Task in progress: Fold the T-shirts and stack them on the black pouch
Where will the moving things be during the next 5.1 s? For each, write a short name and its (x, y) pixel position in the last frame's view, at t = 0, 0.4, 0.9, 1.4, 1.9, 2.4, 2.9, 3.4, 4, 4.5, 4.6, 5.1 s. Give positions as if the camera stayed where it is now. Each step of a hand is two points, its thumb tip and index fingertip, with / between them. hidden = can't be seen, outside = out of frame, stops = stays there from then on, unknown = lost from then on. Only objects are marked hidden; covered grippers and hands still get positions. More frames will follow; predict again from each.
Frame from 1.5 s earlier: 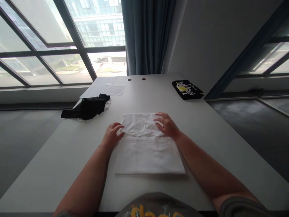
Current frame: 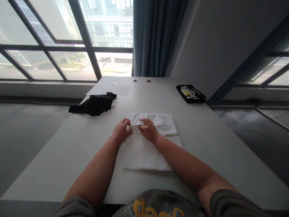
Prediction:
left hand: (131, 128)/(131, 126) (129, 130)/(132, 130) (131, 132)/(131, 134) (131, 135)/(132, 135) (131, 128)/(132, 127) (131, 126)/(133, 121) (130, 121)/(129, 122) (130, 121)/(128, 123) (131, 121)/(133, 119) (131, 125)/(132, 118) (131, 126)/(131, 119) (152, 122)/(153, 118)
right hand: (140, 128)/(139, 129) (139, 129)/(137, 130) (136, 126)/(131, 123) (129, 120)/(127, 115) (132, 114)/(132, 113) (134, 127)/(134, 118) (134, 130)/(133, 126) (137, 133)/(131, 131) (136, 138)/(128, 135) (149, 129)/(149, 122) (152, 129)/(152, 122) (164, 133)/(163, 124)

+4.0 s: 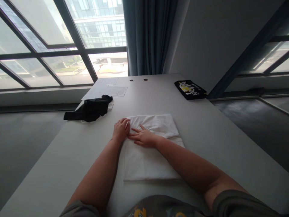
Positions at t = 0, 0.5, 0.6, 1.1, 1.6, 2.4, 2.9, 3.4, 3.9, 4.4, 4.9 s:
folded white T-shirt: (151, 147) (152, 146) (152, 146) (155, 147) (154, 147) (154, 148) (154, 148) (155, 145) (158, 155) (159, 157) (156, 148)
left hand: (128, 124)/(130, 122) (129, 128)/(130, 121) (128, 129)/(129, 122) (150, 124)/(151, 120) (158, 128)/(156, 121) (132, 159)/(132, 144) (126, 175)/(134, 169) (126, 171)/(132, 166) (120, 178)/(127, 172) (125, 146)/(126, 144) (130, 135)/(128, 136)
right hand: (134, 142)/(126, 140) (148, 131)/(148, 123) (151, 131)/(151, 123) (164, 134)/(162, 124) (168, 148)/(164, 137) (176, 158)/(170, 147) (192, 173)/(180, 167) (196, 172)/(183, 167) (204, 180)/(193, 174) (190, 144)/(187, 146) (178, 134)/(178, 135)

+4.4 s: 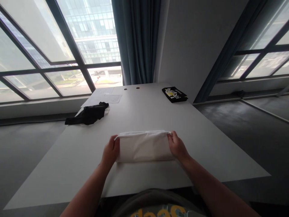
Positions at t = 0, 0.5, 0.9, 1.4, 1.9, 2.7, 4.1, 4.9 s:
folded white T-shirt: (144, 146) (145, 142) (145, 141) (145, 142) (144, 143) (146, 142) (144, 137) (152, 86)
left hand: (117, 138)/(118, 138) (123, 132)/(122, 134) (135, 133)/(135, 127) (132, 135)/(134, 131) (122, 133)/(123, 132) (130, 135)/(131, 130) (135, 130)/(134, 133) (134, 131)/(134, 133)
right hand: (168, 134)/(167, 136) (163, 129)/(164, 131) (155, 132)/(155, 127) (152, 134)/(152, 128) (161, 128)/(161, 127) (162, 127)/(162, 128) (156, 123)/(148, 119) (154, 77)/(148, 71)

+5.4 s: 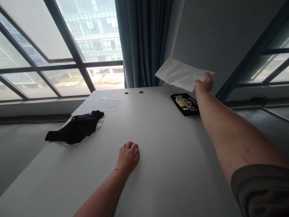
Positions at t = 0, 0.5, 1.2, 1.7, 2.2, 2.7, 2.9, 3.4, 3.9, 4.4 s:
folded white T-shirt: (180, 101) (191, 101) stops
black Nike T-shirt: (79, 128) (79, 128) (79, 128) (79, 128) (82, 126) (92, 134) (93, 135) (98, 137) (119, 160) (129, 150)
left hand: (137, 151)/(138, 148) (137, 151)/(137, 148) (120, 132)/(119, 132) (107, 124)/(107, 116) (84, 126)/(83, 125) (115, 150)/(121, 140) (108, 159)/(111, 147) (107, 160)/(109, 158) (147, 203)/(150, 193) (110, 159)/(110, 155)

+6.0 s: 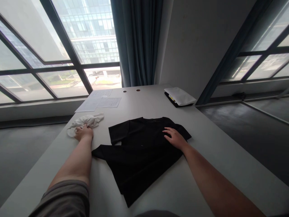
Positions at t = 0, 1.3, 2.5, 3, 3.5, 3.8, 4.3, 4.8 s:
black Nike T-shirt: (141, 151) (145, 153) (136, 164) (140, 163) (142, 153) (143, 151) stops
right hand: (165, 135)/(162, 132) (180, 125)/(181, 122) (157, 139)/(155, 130) (152, 130)/(153, 124) (154, 120)/(155, 116) (153, 119)/(154, 114) (144, 129)/(144, 123) (148, 128)/(149, 121)

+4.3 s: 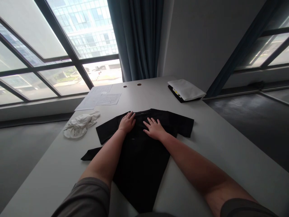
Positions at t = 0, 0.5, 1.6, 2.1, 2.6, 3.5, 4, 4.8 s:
black Nike T-shirt: (142, 151) (142, 150) (140, 150) (138, 154) (142, 166) (148, 170) (147, 170) (150, 158)
left hand: (135, 120)/(134, 114) (133, 117)/(131, 112) (112, 164)/(113, 154) (120, 179)/(124, 175) (124, 168)/(128, 165) (120, 163)/(116, 151) (131, 149)/(127, 137) (147, 123)/(143, 117)
right hand: (144, 128)/(144, 121) (149, 127)/(149, 119) (145, 155)/(143, 156) (152, 151)/(149, 150) (162, 164)/(161, 161) (181, 158)/(176, 155) (179, 159)/(173, 150) (181, 138)/(178, 130)

